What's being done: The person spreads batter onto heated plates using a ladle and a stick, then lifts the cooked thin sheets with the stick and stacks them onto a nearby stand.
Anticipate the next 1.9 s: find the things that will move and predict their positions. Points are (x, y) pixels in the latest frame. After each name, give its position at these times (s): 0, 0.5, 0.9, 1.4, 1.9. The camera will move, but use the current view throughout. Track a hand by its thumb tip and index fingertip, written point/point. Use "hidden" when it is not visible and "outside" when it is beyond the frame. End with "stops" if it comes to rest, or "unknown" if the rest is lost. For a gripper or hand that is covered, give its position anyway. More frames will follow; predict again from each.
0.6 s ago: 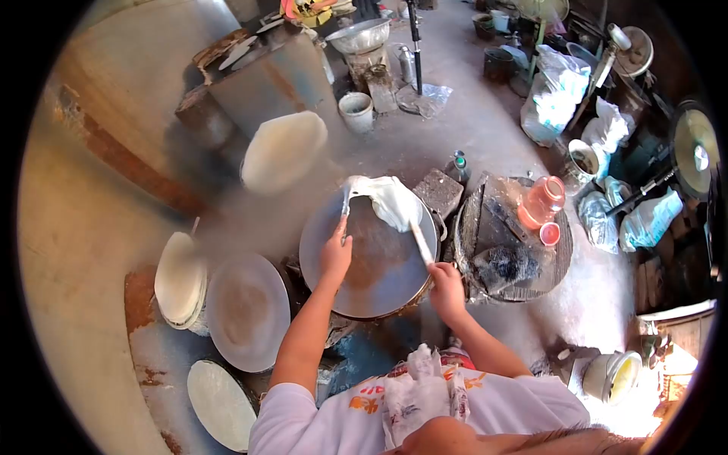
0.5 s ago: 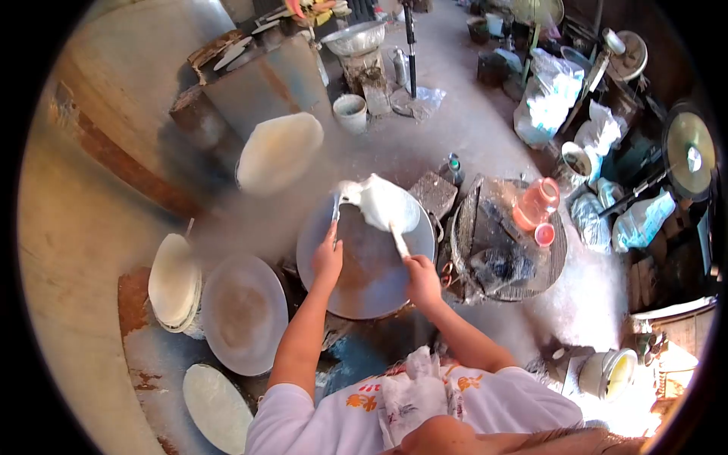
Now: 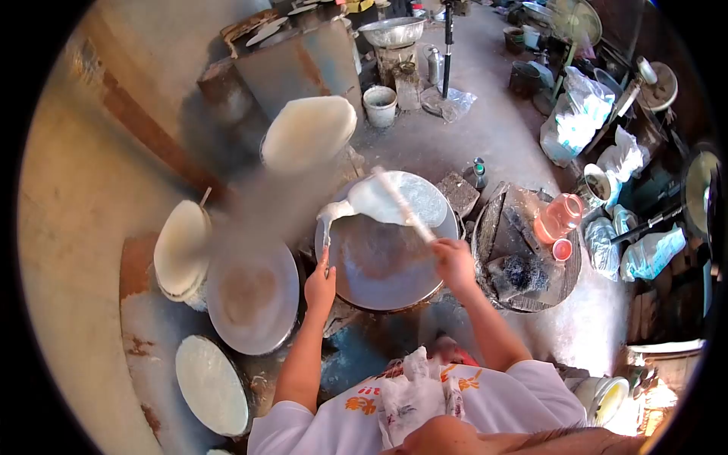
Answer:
long-handled metal ladle: (326, 239) (344, 294) (349, 303) (333, 310) (337, 311)
wooden spreading stick: (408, 210) (370, 224) (370, 228) (372, 241) (382, 228)
left hand: (335, 268)/(327, 247) (367, 313)/(345, 301) (365, 329)/(350, 312) (351, 326)/(335, 314) (351, 324)/(337, 312)
right hand: (443, 255)/(435, 245) (421, 239)/(408, 236) (421, 229)/(408, 229) (425, 223)/(416, 228) (435, 218)/(423, 220)

